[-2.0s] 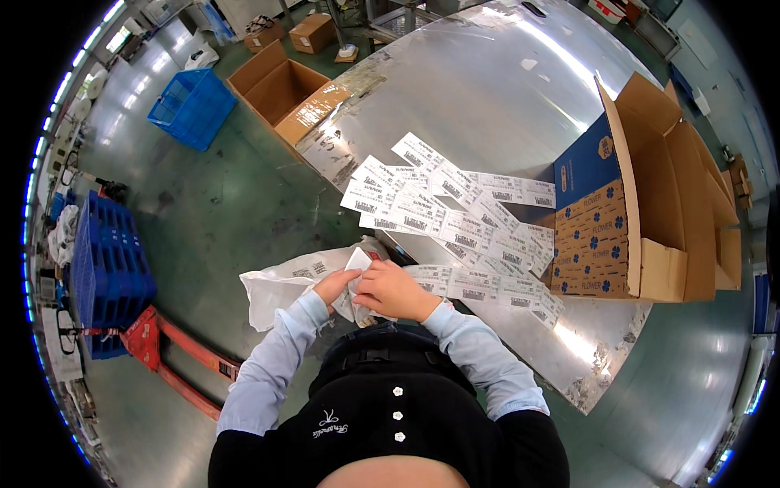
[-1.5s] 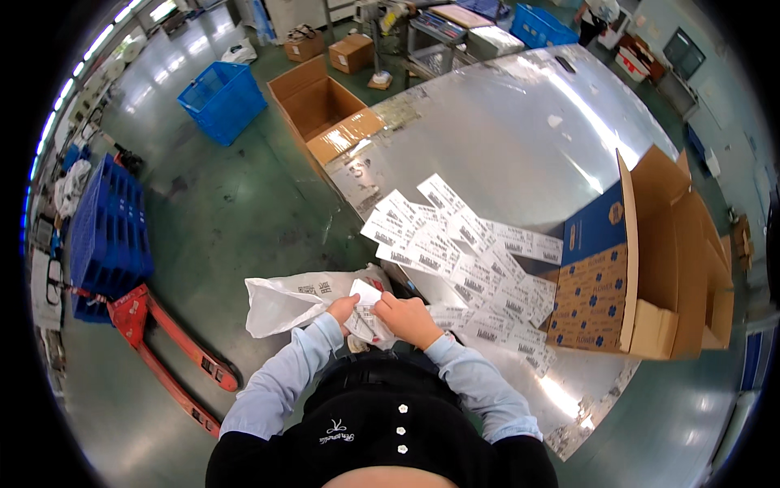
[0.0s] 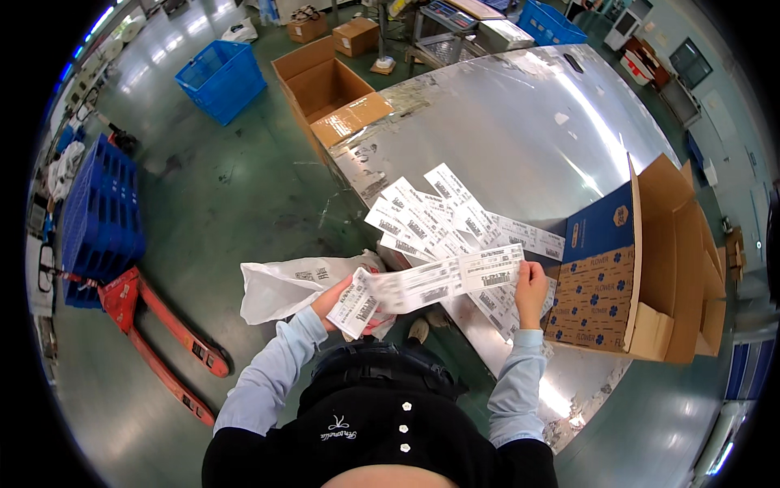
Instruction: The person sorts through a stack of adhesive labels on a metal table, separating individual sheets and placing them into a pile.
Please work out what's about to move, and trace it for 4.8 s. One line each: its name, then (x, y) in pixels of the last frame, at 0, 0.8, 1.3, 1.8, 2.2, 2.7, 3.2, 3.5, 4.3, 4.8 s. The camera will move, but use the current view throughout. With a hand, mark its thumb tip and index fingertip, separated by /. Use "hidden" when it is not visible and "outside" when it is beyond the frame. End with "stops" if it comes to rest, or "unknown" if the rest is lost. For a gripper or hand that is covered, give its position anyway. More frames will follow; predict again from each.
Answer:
folded stack of white labels: (355, 305) (370, 296) (365, 291) (354, 291) (357, 292) (353, 304) (334, 298) (322, 298) (358, 283) (337, 291)
strip of white barcode labels: (448, 277) (462, 312) (463, 309) (454, 259) (458, 242) (458, 242) (458, 242) (458, 242) (458, 242) hidden
strip of white barcode labels: hidden hidden hidden hidden hidden (434, 266) (442, 288) (447, 277) (457, 273) (469, 256)
left hand: (350, 277)/(376, 289) (363, 293)/(370, 291) (357, 278)/(365, 280) (342, 282)/(354, 280) (354, 283)/(368, 279) (343, 274)/(371, 281) (331, 281)/(347, 292) (321, 275)/(336, 285) (351, 276)/(359, 282) (326, 279)/(344, 282)
right hand: (524, 263)/(520, 269) (406, 298)/(411, 279) (374, 306)/(378, 302) (444, 192)/(451, 186) (372, 314)/(363, 299) (505, 239)/(501, 244) (552, 266)/(548, 273) (556, 268)/(551, 274) (361, 306)/(367, 299) (438, 191)/(446, 185)

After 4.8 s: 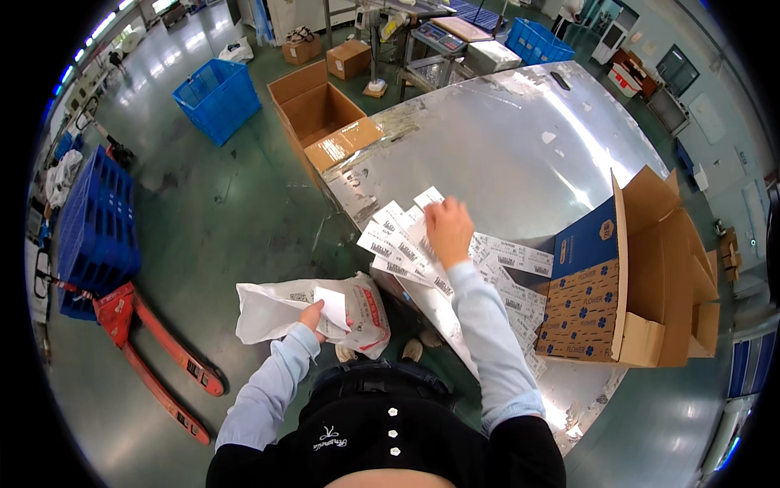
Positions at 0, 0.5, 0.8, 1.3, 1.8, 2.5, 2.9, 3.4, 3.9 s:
folded stack of white labels: (330, 312) (346, 305) (363, 303) (367, 304) (329, 321) (311, 328) (313, 327) (275, 320) (260, 310)
strip of white barcode labels: hidden hidden hidden hidden (431, 288) (438, 310) (430, 308) (425, 300) (425, 300)
left hand: (320, 300)/(338, 303) (336, 292)/(354, 289) (353, 290)/(372, 288) (356, 288)/(377, 288) (321, 296)/(345, 308) (309, 306)/(321, 320) (316, 308)/(322, 320) (273, 301)/(282, 314) (260, 289)/(266, 300)
right hand: (425, 214)/(433, 209) (356, 324)/(352, 305) (368, 334)/(367, 318) (377, 327)/(375, 317) (507, 270)/(508, 271) (529, 285)/(533, 281) (395, 279)/(388, 271) (421, 325)/(422, 313) (425, 316)/(429, 310)

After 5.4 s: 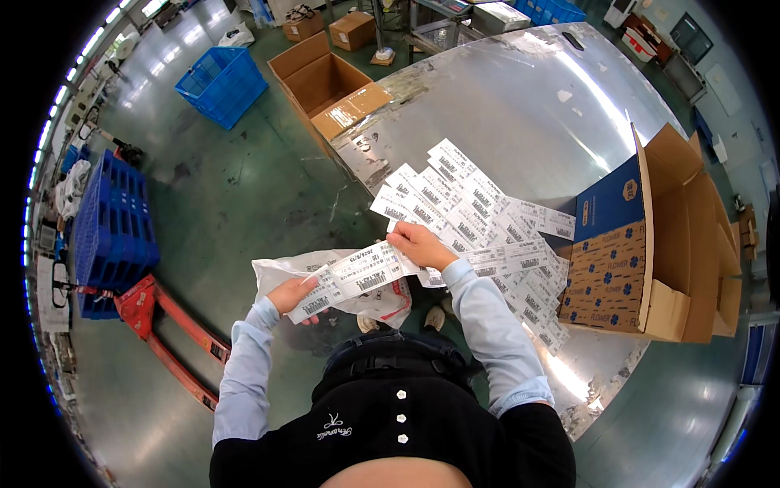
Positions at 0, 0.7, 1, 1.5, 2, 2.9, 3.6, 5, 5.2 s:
folded stack of white labels: (313, 295) (344, 316) (350, 300) (328, 294) (336, 285) (361, 277) (361, 277) (374, 272) (381, 272)
strip of white barcode labels: (433, 272) (376, 288) (411, 284) (442, 273) (444, 277) (470, 297) (455, 304) (474, 264) (474, 264)
left hand: (313, 277)/(324, 290) (342, 300)/(362, 294) (334, 273)/(361, 278) (319, 271)/(339, 281) (327, 264)/(338, 272) (354, 265)/(362, 264) (350, 265)/(357, 266) (364, 260)/(385, 259) (371, 257)/(393, 256)
right hand: (390, 237)/(397, 241) (371, 276)/(369, 256) (407, 278)/(413, 279) (507, 250)/(512, 260) (500, 256)/(506, 255) (366, 295)/(373, 294) (373, 295)/(385, 293) (380, 305)/(378, 295) (387, 299)/(386, 293)

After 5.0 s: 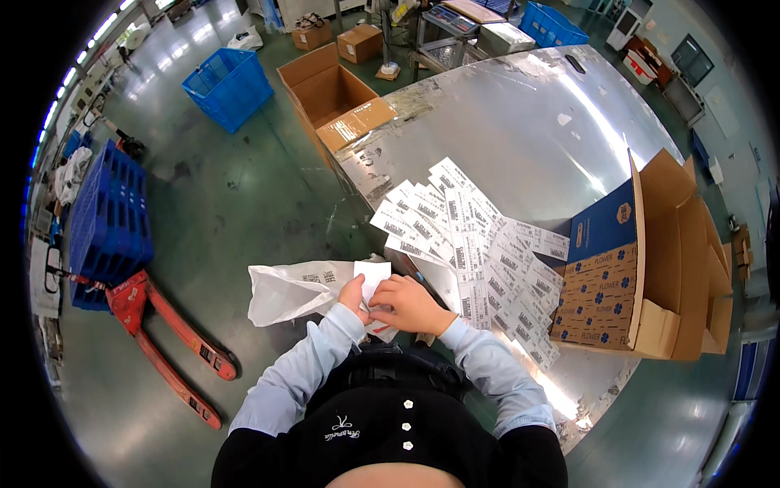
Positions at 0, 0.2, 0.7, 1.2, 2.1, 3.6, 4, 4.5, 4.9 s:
folded stack of white labels: (372, 285) (378, 285) (363, 300) (331, 303) (367, 291) (379, 294) (358, 304) (342, 309) (348, 302)
strip of white barcode labels: hidden hidden (428, 280) (455, 281) (461, 293) (504, 287) stops
strip of white barcode labels: hidden hidden hidden hidden hidden (391, 282) (446, 279) (454, 292) (447, 305)
left hand: (361, 273)/(382, 273) (369, 270)/(390, 271) (347, 270)/(375, 275) (326, 281)/(346, 291) (361, 278)/(368, 281) (356, 267)/(388, 273) (347, 276)/(373, 283) (338, 288)/(356, 301) (338, 281)/(351, 289)
right hand: (377, 317)/(375, 307) (384, 312)/(383, 306) (490, 245)/(489, 246) (537, 255)/(536, 258) (360, 310)/(368, 303) (401, 277)/(405, 276) (510, 247)/(510, 250) (545, 258)/(545, 263) (527, 266)/(536, 257)

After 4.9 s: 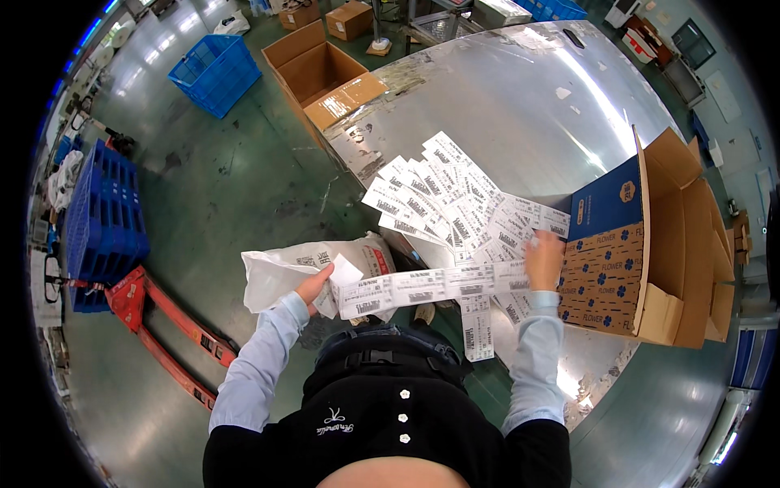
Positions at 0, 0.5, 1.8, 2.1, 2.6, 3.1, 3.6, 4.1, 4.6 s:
folded stack of white labels: (342, 284) (363, 272) (352, 272) (373, 264) (389, 272) (399, 297) (408, 301) (401, 289) (388, 283)
strip of white barcode labels: (503, 267) (503, 267) (503, 267) (503, 267) (503, 267) (503, 267) (503, 267) (501, 269) (492, 248)
strip of white barcode labels: (445, 284) (456, 287) (461, 262) (480, 281) (481, 254) (426, 274) (414, 304) hidden hidden
left hand: (331, 264)/(345, 271) (352, 261)/(361, 264) (346, 267)/(349, 261) (366, 258)/(371, 254) (384, 271)/(387, 255) (386, 246)/(429, 268) (401, 286)/(412, 281) (390, 283)/(390, 251) (382, 277)/(391, 273)
right hand: (526, 243)/(536, 234) (367, 292)/(377, 287) (473, 273)/(488, 256) (478, 269)/(490, 259) (507, 239)/(516, 221) (415, 302)/(417, 294) (432, 272)/(434, 271) (479, 268)/(499, 253) (494, 248)/(502, 225)

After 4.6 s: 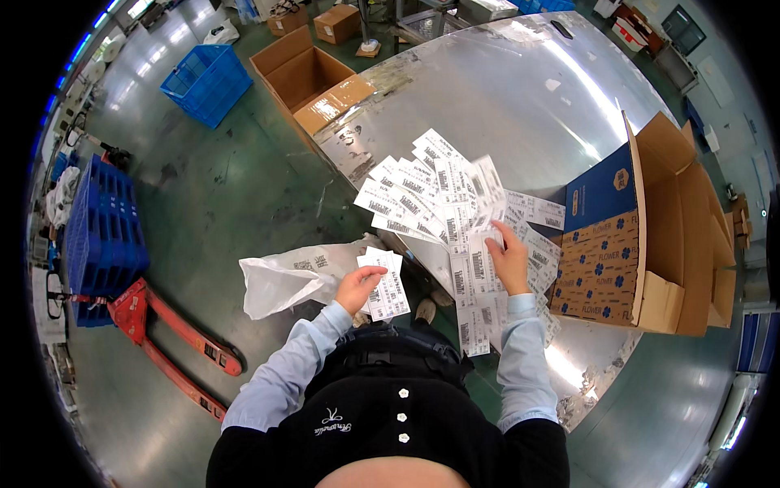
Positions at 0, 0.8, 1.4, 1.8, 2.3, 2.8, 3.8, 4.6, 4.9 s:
folded stack of white labels: (384, 283) (399, 284) (388, 282) (384, 281) (380, 282) (378, 282) (359, 269) (369, 252) (385, 274)
strip of white barcode labels: (462, 257) (462, 257) (459, 251) (458, 249) (454, 250) (454, 246) (461, 224) (468, 234) (439, 232)
strip of white barcode labels: (486, 244) (405, 290) hidden hidden hidden hidden hidden hidden hidden
left hand: (377, 277)/(386, 273) (384, 272)/(400, 267) (384, 288)/(388, 262) (379, 284)/(385, 269) (375, 284)/(381, 272) (373, 283)/(378, 272) (353, 261)/(357, 258) (368, 247)/(370, 243) (377, 255)/(390, 263)
right hand: (488, 244)/(495, 220) (414, 277)/(422, 273) (449, 269)/(468, 256) (453, 250)/(459, 244) (455, 242)/(458, 240) (455, 238)/(457, 244) (477, 223)/(467, 214) (478, 217)/(475, 201) (454, 240)/(439, 210)

